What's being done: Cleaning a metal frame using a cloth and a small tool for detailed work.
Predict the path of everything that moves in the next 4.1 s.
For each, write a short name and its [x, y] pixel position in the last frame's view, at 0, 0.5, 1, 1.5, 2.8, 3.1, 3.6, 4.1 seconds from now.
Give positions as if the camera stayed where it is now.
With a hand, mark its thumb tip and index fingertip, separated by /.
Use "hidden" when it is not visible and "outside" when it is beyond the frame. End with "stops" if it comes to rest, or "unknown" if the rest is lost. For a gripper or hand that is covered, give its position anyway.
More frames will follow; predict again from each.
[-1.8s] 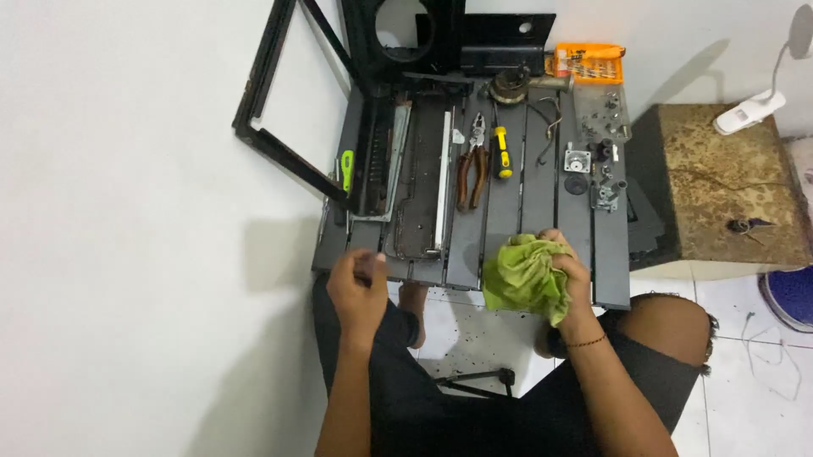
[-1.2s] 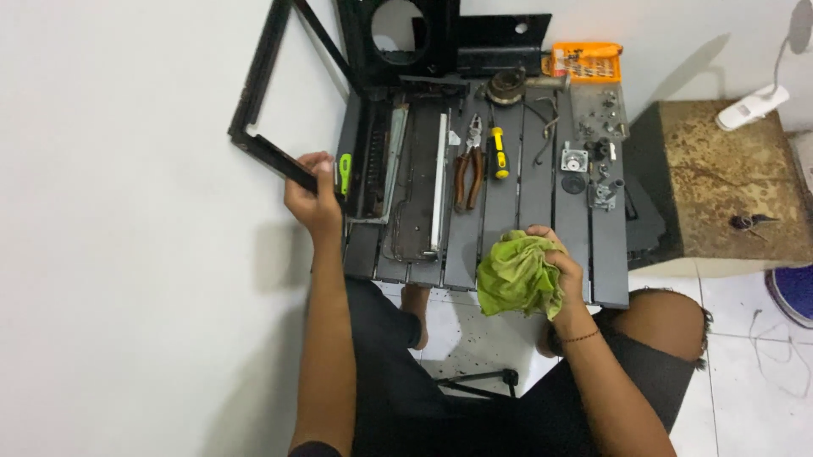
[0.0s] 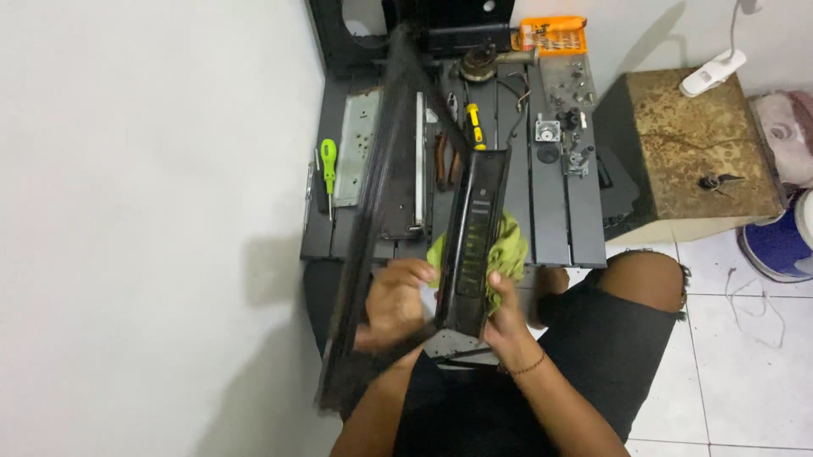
black rusty metal frame: [413, 228] [393, 291] [377, 286] [405, 268] [458, 283] [454, 251] [417, 227] [414, 236]
green cloth: [502, 251] [500, 298] [488, 334] [493, 337] [498, 243] [504, 247] [499, 226] [512, 209]
left hand: [349, 338]/[420, 287] [453, 274]/[466, 258] [446, 270]/[461, 270] [463, 274]/[484, 268] [445, 254]/[474, 290] [449, 237]/[486, 285] [435, 230]/[473, 271] [437, 235]/[476, 285]
right hand: [488, 278]/[463, 260] [490, 315]/[469, 305] [473, 351]/[443, 333] [480, 346]/[459, 321] [504, 212]/[473, 222] [511, 211]/[494, 229] [485, 239]/[489, 224] [492, 218]/[503, 213]

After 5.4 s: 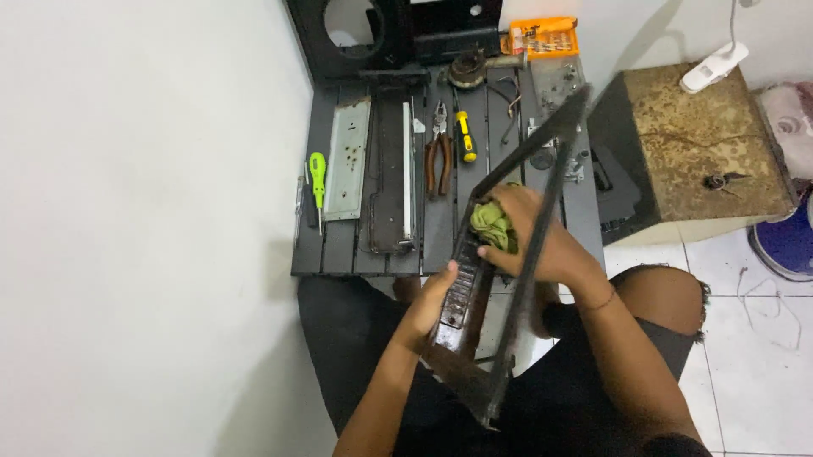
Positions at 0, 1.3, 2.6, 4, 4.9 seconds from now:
black rusty metal frame: [502, 260] [467, 244] [494, 248] [495, 215] [487, 195]
green cloth: [493, 222] [465, 245] [474, 243] [479, 244] [461, 278]
left hand: [459, 259]/[482, 274] [439, 247]/[468, 281] [450, 263]/[470, 259] [448, 238]/[470, 250] [445, 223]/[452, 241]
right hand: [483, 250]/[485, 194] [474, 276]/[456, 236] [462, 277]/[465, 260] [476, 336]/[448, 315] [460, 340]/[439, 323]

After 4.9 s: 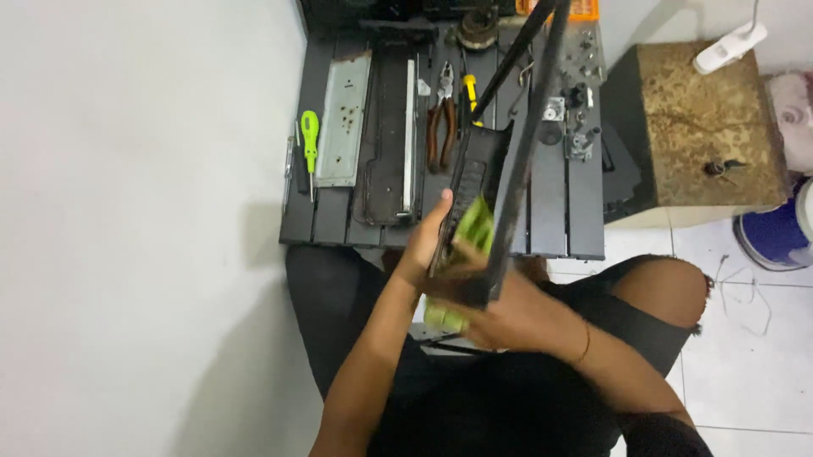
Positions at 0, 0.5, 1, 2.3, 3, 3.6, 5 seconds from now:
black rusty metal frame: [495, 165] [528, 193] [516, 192] [492, 220] [491, 193] [624, 297] [512, 238]
green cloth: [465, 251] [481, 263] [481, 266] [492, 211] [480, 241] [543, 175] [668, 149]
left hand: [449, 192]/[452, 213] [466, 207]/[471, 215] [463, 209]/[488, 221] [458, 222]/[496, 245] [458, 217]/[491, 231] [492, 287]/[495, 266] [446, 288]/[422, 259]
right hand: [459, 315]/[440, 297] [484, 289]/[478, 262] [478, 291]/[477, 262] [492, 231]/[500, 183] [486, 261]/[484, 217] [522, 175]/[547, 153] [665, 154]/[696, 120]

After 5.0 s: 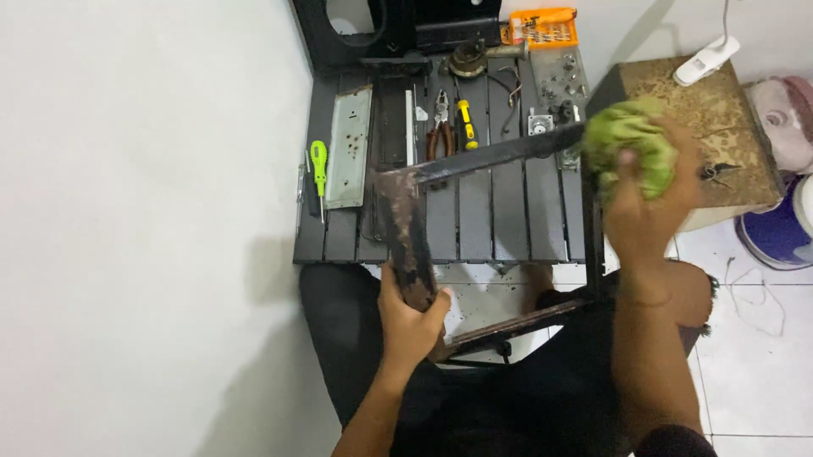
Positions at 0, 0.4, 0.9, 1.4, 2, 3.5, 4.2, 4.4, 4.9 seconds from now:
black rusty metal frame: [502, 241] [508, 254] [505, 255] [473, 238] [417, 209] [429, 177] [428, 172] [428, 173] [445, 160]
green cloth: [629, 149] [499, 183] [487, 203] [594, 192] [545, 220] [486, 284] [539, 235] [487, 282] [479, 300]
left hand: [445, 292]/[420, 266] [464, 300]/[434, 267] [460, 309]/[430, 272] [430, 296]/[402, 273] [401, 285]/[364, 262] [421, 274]/[383, 255] [417, 273]/[377, 259] [417, 270]/[381, 251] [432, 271]/[392, 255]
right hand: [628, 153]/[647, 122] [494, 194]/[497, 159] [496, 208]/[478, 173] [592, 203]/[613, 168] [542, 220]/[547, 207] [504, 273]/[497, 257] [538, 224]/[540, 216] [492, 256]/[495, 254] [461, 305]/[458, 296]

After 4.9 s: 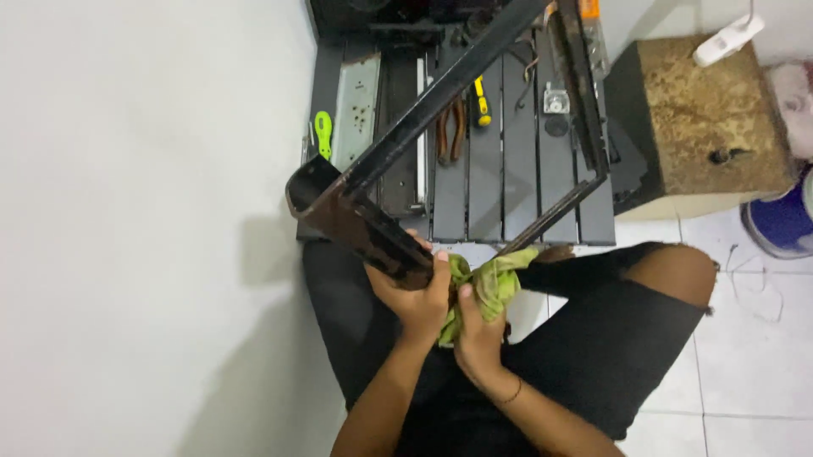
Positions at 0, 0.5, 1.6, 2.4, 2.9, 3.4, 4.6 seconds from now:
black rusty metal frame: [457, 140] [441, 133] [453, 146] [474, 161] [487, 139] [448, 130] [497, 123]
green cloth: [485, 286] [477, 284] [486, 297] [582, 219] [562, 250] [527, 249] [508, 269]
left hand: [441, 256]/[399, 239] [430, 249]/[394, 231] [444, 255]/[399, 232] [460, 262]/[417, 231] [476, 248]/[421, 227] [457, 216]/[405, 204] [452, 210]/[425, 199]
right hand: [467, 291]/[464, 282] [444, 297]/[458, 276] [467, 305]/[464, 283] [603, 205]/[577, 203] [536, 254]/[540, 255] [508, 247]/[549, 232] [539, 266]/[543, 242]

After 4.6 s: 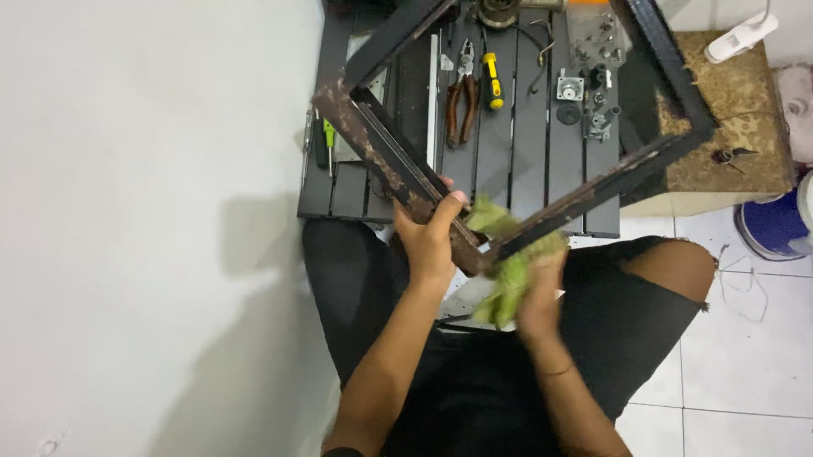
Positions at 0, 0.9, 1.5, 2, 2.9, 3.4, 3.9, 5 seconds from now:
black rusty metal frame: [514, 108] [557, 104] [579, 156] [467, 158] [438, 197] [450, 212] [499, 244] [509, 248]
green cloth: [511, 260] [511, 245] [494, 293] [513, 268] [515, 190] [473, 239] [506, 210] [500, 228]
left hand: [461, 195]/[434, 182] [454, 197]/[454, 184] [479, 212]/[460, 184] [454, 184]/[490, 212] [455, 226]/[488, 245] [440, 236]/[456, 229] [451, 242]/[463, 248] [465, 242]/[488, 260]
right hand: [542, 259]/[548, 236] [545, 239]/[546, 232] [503, 270]/[495, 259] [501, 291]/[503, 255] [480, 219]/[501, 205] [475, 275]/[463, 241] [503, 236]/[510, 206] [500, 256]/[506, 217]

